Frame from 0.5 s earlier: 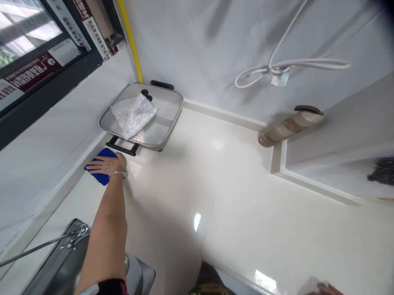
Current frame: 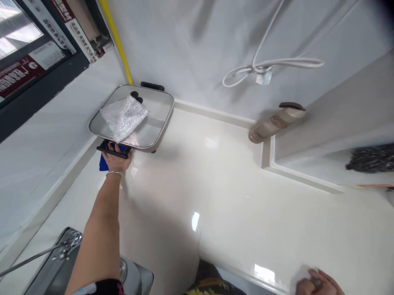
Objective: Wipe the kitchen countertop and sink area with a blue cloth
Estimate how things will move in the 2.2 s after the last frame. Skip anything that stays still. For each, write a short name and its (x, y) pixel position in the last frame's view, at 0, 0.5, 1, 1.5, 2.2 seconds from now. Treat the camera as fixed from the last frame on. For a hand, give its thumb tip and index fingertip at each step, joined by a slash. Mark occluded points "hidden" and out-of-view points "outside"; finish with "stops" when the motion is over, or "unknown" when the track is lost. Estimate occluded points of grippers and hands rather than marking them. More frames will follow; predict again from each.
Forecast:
blue cloth: (113, 157) (143, 166) (200, 185) (192, 248) outside
left hand: (130, 153)/(116, 143) (158, 168)/(150, 153) (216, 196)/(210, 176) (209, 254)/(202, 230) outside

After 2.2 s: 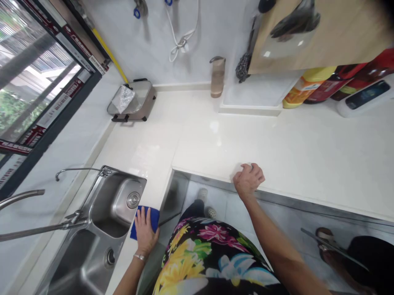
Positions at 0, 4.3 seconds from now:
blue cloth: (145, 223) (151, 167)
left hand: (156, 224)/(149, 209) (166, 169)/(160, 158)

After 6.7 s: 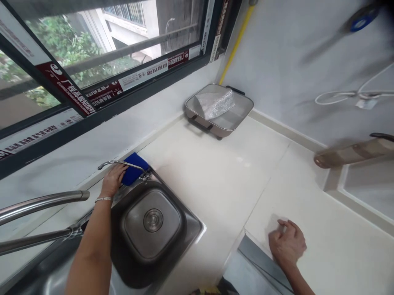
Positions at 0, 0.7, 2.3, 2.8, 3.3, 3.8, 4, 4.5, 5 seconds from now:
blue cloth: (133, 169) (121, 177) (130, 171) (119, 185) (102, 202) (115, 187) (129, 169) (140, 163) (138, 164)
left hand: (125, 172)/(130, 167) (136, 175)/(134, 166) (142, 172)/(139, 160) (135, 180)/(127, 170) (118, 193)/(105, 188) (129, 179)/(118, 171) (142, 167)/(137, 158) (127, 169)/(130, 163) (165, 158)/(152, 149)

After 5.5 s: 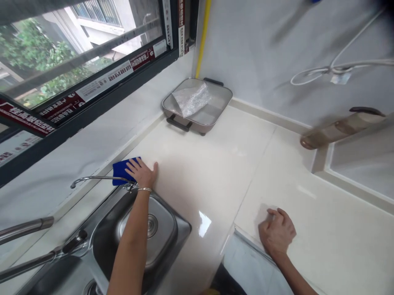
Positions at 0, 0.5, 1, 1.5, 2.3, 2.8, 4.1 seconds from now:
blue cloth: (127, 171) (145, 176) (167, 185) (149, 170) (151, 183) (149, 183) (190, 246)
left hand: (154, 163)/(135, 159) (176, 184)/(162, 168) (184, 189)/(178, 176) (162, 169)/(155, 159) (163, 180)/(150, 172) (161, 182)/(151, 171) (205, 256)/(195, 235)

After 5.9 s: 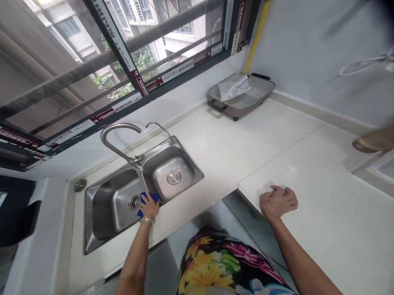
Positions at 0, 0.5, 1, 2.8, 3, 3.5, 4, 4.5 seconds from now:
blue cloth: (149, 204) (145, 188) (143, 177) (219, 149) (226, 165) (222, 165) (251, 170) (368, 243)
left hand: (158, 200)/(147, 195) (153, 187)/(143, 179) (149, 175)/(135, 170) (221, 157)/(220, 148) (232, 179)/(233, 165) (196, 168)/(194, 161) (214, 150)/(210, 143) (217, 151)/(213, 141)
right hand: (269, 194)/(272, 188) (268, 194)/(272, 188) (269, 194)/(273, 189) (268, 189)/(271, 183) (269, 189)/(271, 183) (232, 173)/(229, 163) (244, 171)/(245, 161) (357, 241)/(366, 227)

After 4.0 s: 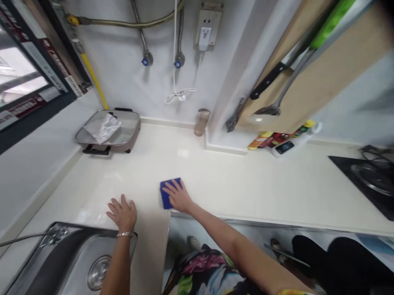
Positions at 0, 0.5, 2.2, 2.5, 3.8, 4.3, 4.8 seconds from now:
blue cloth: (172, 193) (234, 185) (184, 133) (186, 138) (183, 145) (156, 133) (147, 134)
right hand: (168, 199)/(163, 189) (232, 188)/(228, 178) (180, 134)/(179, 128) (183, 139)/(181, 133) (179, 146)/(178, 140) (152, 133)/(153, 127) (141, 135)/(142, 129)

